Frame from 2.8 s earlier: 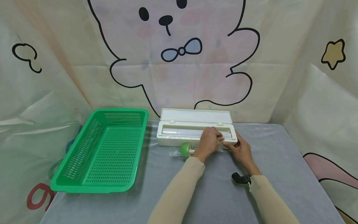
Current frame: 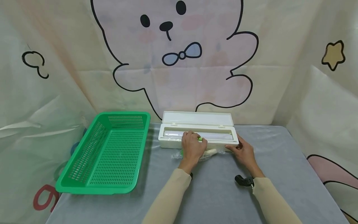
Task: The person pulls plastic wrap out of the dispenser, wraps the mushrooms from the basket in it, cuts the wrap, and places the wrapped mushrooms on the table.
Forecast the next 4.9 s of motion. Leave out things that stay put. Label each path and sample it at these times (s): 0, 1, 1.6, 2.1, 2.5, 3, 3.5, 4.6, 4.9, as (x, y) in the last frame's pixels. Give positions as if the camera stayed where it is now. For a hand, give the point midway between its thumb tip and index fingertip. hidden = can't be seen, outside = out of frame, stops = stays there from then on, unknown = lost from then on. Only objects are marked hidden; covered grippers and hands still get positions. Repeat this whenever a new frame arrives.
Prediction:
green-capped mushroom in plastic wrap: (204, 154) (204, 154) (204, 154) (204, 154) (204, 154) (204, 154) (204, 154) (195, 155) (196, 156)
small green slide cutter: (200, 139) (196, 139) (192, 138) (182, 138) (182, 138) (176, 137) (166, 137) (162, 137) (162, 137)
left hand: (204, 139) (198, 141) (192, 139) (182, 135) (174, 135) (171, 136) (166, 135) (185, 151) (186, 153)

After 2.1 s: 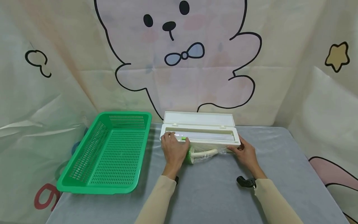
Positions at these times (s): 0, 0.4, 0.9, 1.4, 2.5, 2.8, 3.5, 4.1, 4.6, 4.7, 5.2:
green-capped mushroom in plastic wrap: (200, 154) (200, 154) (200, 154) (200, 154) (199, 155) (199, 156) (201, 151) (200, 150) (202, 149) (204, 146) (204, 144)
small green slide cutter: (184, 138) (183, 138) (177, 138) (167, 137) (164, 137) stops
left hand: (183, 136) (175, 136) (173, 136) (168, 136) (186, 152) (187, 154) (185, 149) (188, 147) (188, 143) (184, 139) (187, 141)
right hand: (236, 140) (236, 140) (236, 140) (236, 140) (235, 139) (241, 141) (229, 151) (228, 147) (229, 148) (230, 147) (228, 143)

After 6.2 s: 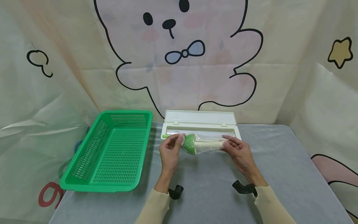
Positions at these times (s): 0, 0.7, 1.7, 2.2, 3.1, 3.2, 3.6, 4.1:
green-capped mushroom in plastic wrap: (202, 144) (202, 145) (202, 143) (202, 142) (197, 148) (197, 149) (197, 150) (198, 153)
left hand: (184, 136) (184, 138) (187, 136) (196, 139) (193, 141) (193, 142) (192, 144) (190, 148)
right hand: (226, 141) (225, 141) (225, 141) (224, 140) (211, 146) (210, 147) (208, 151) (210, 152)

